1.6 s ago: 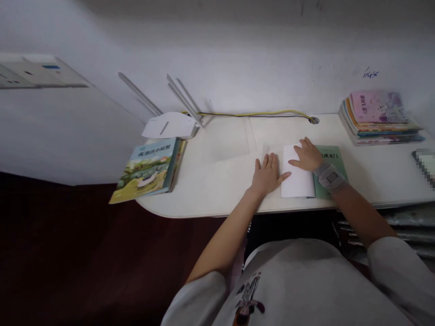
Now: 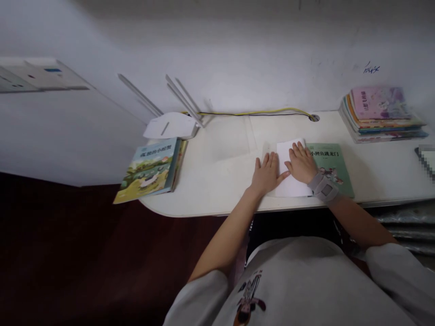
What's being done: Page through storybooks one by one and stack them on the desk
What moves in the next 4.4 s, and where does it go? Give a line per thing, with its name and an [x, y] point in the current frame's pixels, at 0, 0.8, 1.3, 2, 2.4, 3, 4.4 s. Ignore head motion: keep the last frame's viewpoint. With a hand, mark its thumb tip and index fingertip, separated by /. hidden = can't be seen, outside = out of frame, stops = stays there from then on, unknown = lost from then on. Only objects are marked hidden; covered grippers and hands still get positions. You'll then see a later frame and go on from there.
left hand: [289, 172]/[277, 155] [311, 197]/[313, 175] [308, 197]/[308, 178] [307, 196]/[306, 178] [305, 191]/[297, 170] [310, 181]/[300, 165] [268, 155]/[286, 160]
right hand: [285, 161]/[286, 149] [299, 162]/[295, 146] [295, 161]/[293, 146] [296, 159]/[293, 144] [299, 153]/[294, 142] [296, 158]/[294, 150] [344, 191]/[339, 192]

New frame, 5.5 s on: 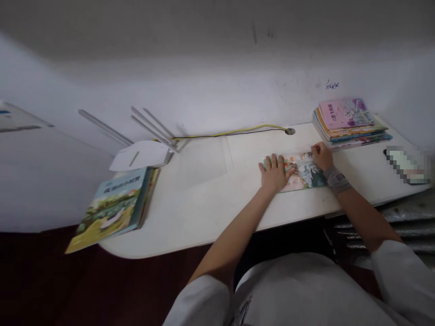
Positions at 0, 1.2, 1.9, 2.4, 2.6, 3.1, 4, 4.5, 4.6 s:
green storybook with clear jacket: [296, 172] [291, 174] [285, 177] stops
left hand: [294, 169]/[281, 156] [260, 158]/[260, 159] [288, 171]/[277, 160] [276, 171]/[272, 160] [265, 171]/[255, 161] [256, 161]/[249, 151] [258, 160]/[256, 164] [267, 162]/[263, 155] [284, 169]/[280, 158]
right hand: [312, 147]/[312, 147] [306, 152]/[305, 151] [303, 152]/[302, 143] [281, 174]/[281, 160] [289, 171]/[290, 158] [291, 168]/[289, 159] [294, 153]/[296, 157] [289, 157]/[296, 161] [288, 156]/[295, 161]

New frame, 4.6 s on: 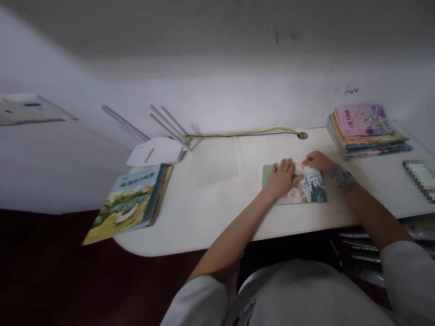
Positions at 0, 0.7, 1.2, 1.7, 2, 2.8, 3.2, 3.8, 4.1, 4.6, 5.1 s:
green storybook with clear jacket: [294, 184] [295, 184] [293, 185] [294, 184] [295, 183] [362, 115] [360, 118] [365, 122] stops
left hand: [297, 175]/[292, 163] [291, 176]/[288, 164] [281, 166]/[275, 165] [270, 161]/[268, 163] [270, 183]/[268, 167] [341, 117]/[334, 106] [344, 124]/[340, 112] [339, 127]/[333, 113] [264, 154]/[261, 142] [206, 177]/[196, 175] [202, 175]/[196, 174]
right hand: [300, 162]/[307, 167] [293, 179]/[293, 165] [298, 178]/[299, 164] [298, 179]/[298, 164] [299, 177]/[298, 165] [329, 169]/[325, 164] [328, 169]/[325, 164] [330, 169]/[326, 165] [331, 170]/[327, 165] [332, 171]/[329, 166] [327, 174]/[324, 167]

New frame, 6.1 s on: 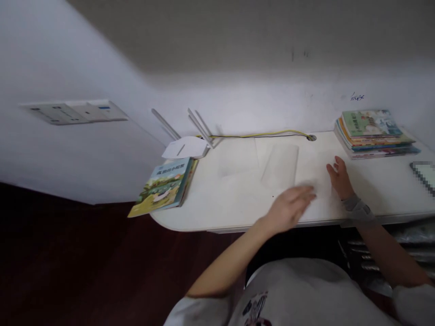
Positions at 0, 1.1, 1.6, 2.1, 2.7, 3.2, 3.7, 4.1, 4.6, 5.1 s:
light blue storybook with pond picture: [162, 186] [162, 186] [165, 187] [199, 159] [273, 180] [274, 180] [274, 177] [285, 177] [290, 178] [288, 178]
clear plastic book jacket: [280, 168] [275, 184] [273, 183] [273, 183] hidden hidden hidden hidden hidden hidden
left hand: [306, 204]/[316, 195] [265, 183]/[258, 170] [193, 178]/[178, 177] [185, 151]/[187, 148] [257, 173]/[260, 168] [261, 178]/[259, 174] [257, 170]/[263, 165] [305, 176]/[303, 159] [316, 190]/[313, 169] [315, 190]/[313, 169]
right hand: [327, 164]/[332, 156] [316, 202]/[313, 185] [317, 202]/[313, 186] [315, 201]/[313, 186] [314, 201]/[312, 184] [303, 203]/[298, 186] [291, 211]/[285, 196] [317, 188]/[313, 179] [331, 194]/[322, 178] [325, 183]/[319, 175]

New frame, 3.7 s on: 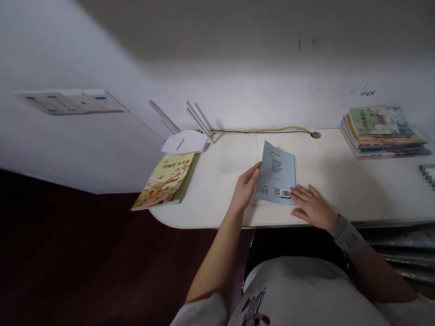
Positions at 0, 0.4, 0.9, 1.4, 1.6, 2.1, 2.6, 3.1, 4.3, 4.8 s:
light blue storybook with pond picture: [276, 177] [289, 178] [294, 177] [293, 177] [291, 177] [291, 180] [292, 179] [292, 183] stops
left hand: [259, 169]/[265, 164] [309, 177]/[307, 159] [320, 192]/[317, 169] [318, 192]/[317, 169] [316, 192]/[319, 180] [313, 192]/[313, 190] [315, 200]/[319, 188] [324, 183]/[318, 168] [323, 181]/[318, 167] [323, 180]/[321, 162]
right hand: [292, 212]/[287, 196] [321, 189]/[316, 180] [334, 195]/[326, 178] [328, 185]/[323, 176] [319, 189]/[315, 183] [326, 192]/[329, 180] [330, 190]/[329, 177] [326, 183]/[327, 171] [323, 173]/[322, 164] [321, 174]/[322, 165]

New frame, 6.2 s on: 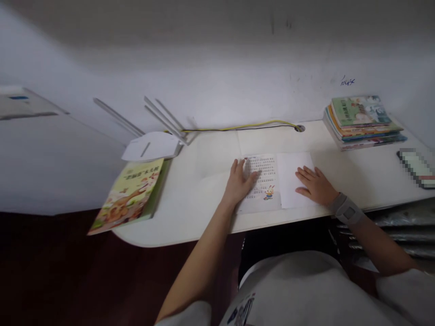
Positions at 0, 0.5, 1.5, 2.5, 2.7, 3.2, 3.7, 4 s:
left hand: [255, 173]/[245, 161] [260, 178]/[248, 165] [264, 181]/[249, 166] [262, 181]/[251, 168] [261, 181]/[252, 168] [260, 179]/[250, 165] [258, 180]/[252, 168] [258, 179]/[252, 170]
right hand: [297, 190]/[295, 175] [294, 196]/[294, 178] [284, 196]/[288, 176] [286, 194]/[289, 175] [287, 193]/[290, 175] [288, 192]/[290, 175] [291, 191]/[294, 175] [291, 192]/[286, 182]

